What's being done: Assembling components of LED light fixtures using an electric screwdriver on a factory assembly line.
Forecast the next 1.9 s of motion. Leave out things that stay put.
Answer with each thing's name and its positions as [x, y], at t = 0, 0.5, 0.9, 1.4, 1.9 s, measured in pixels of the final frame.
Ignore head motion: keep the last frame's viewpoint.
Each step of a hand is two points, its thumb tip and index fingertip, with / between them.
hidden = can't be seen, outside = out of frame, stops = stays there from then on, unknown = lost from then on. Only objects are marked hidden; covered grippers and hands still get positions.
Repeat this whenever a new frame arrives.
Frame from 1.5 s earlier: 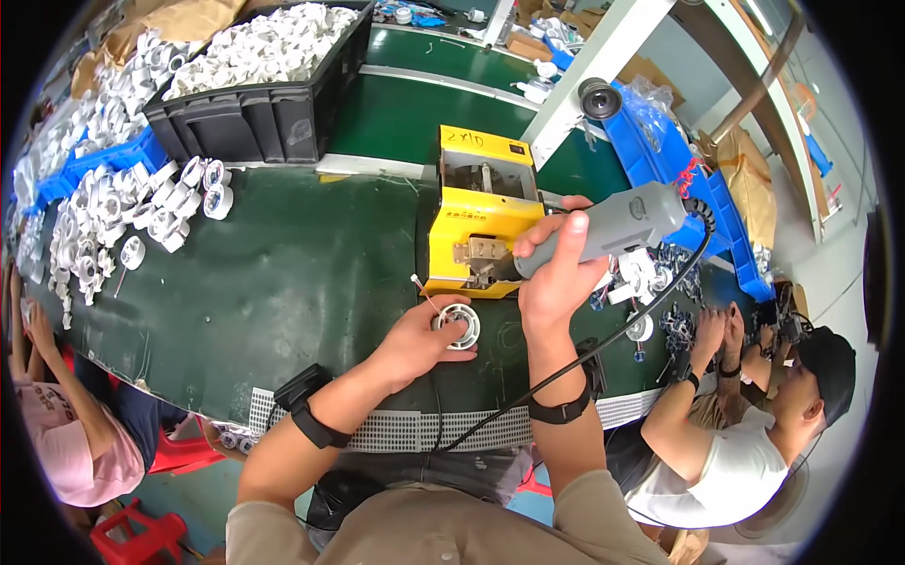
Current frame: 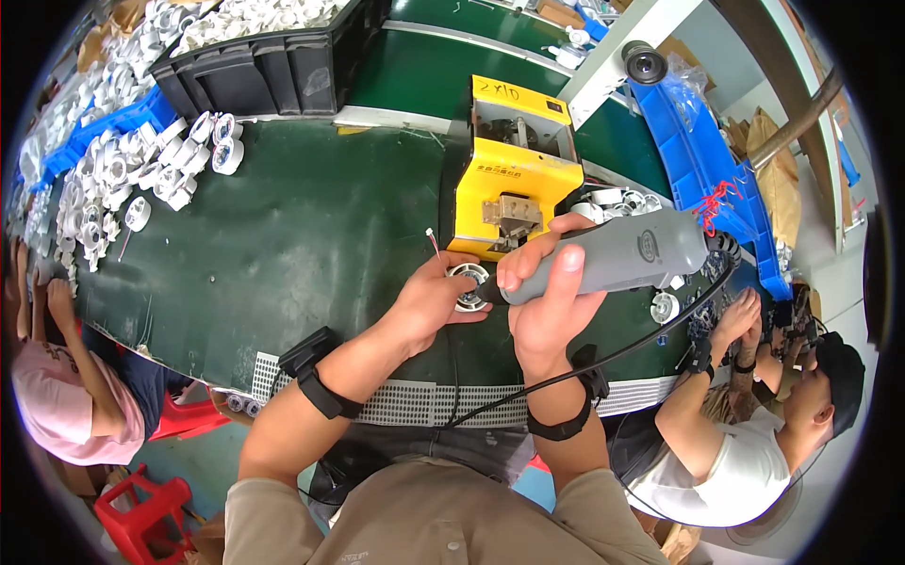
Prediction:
gray electric screwdriver: [608, 257] [600, 260] [459, 223] stops
round white LED housing with wires: [470, 287] [480, 284] [285, 208] [216, 192] [216, 192]
round white LED housing with wires: [665, 307] [665, 307] [673, 303] [528, 351] [509, 329]
left hand: [474, 278]/[477, 265] [479, 277]/[484, 265] [298, 203]/[270, 178] [521, 328]/[529, 315] [510, 336]/[530, 303]
right hand: [575, 247]/[557, 220] [538, 255]/[534, 226] [642, 282]/[678, 277] [503, 359]/[545, 329] [537, 327]/[526, 333]

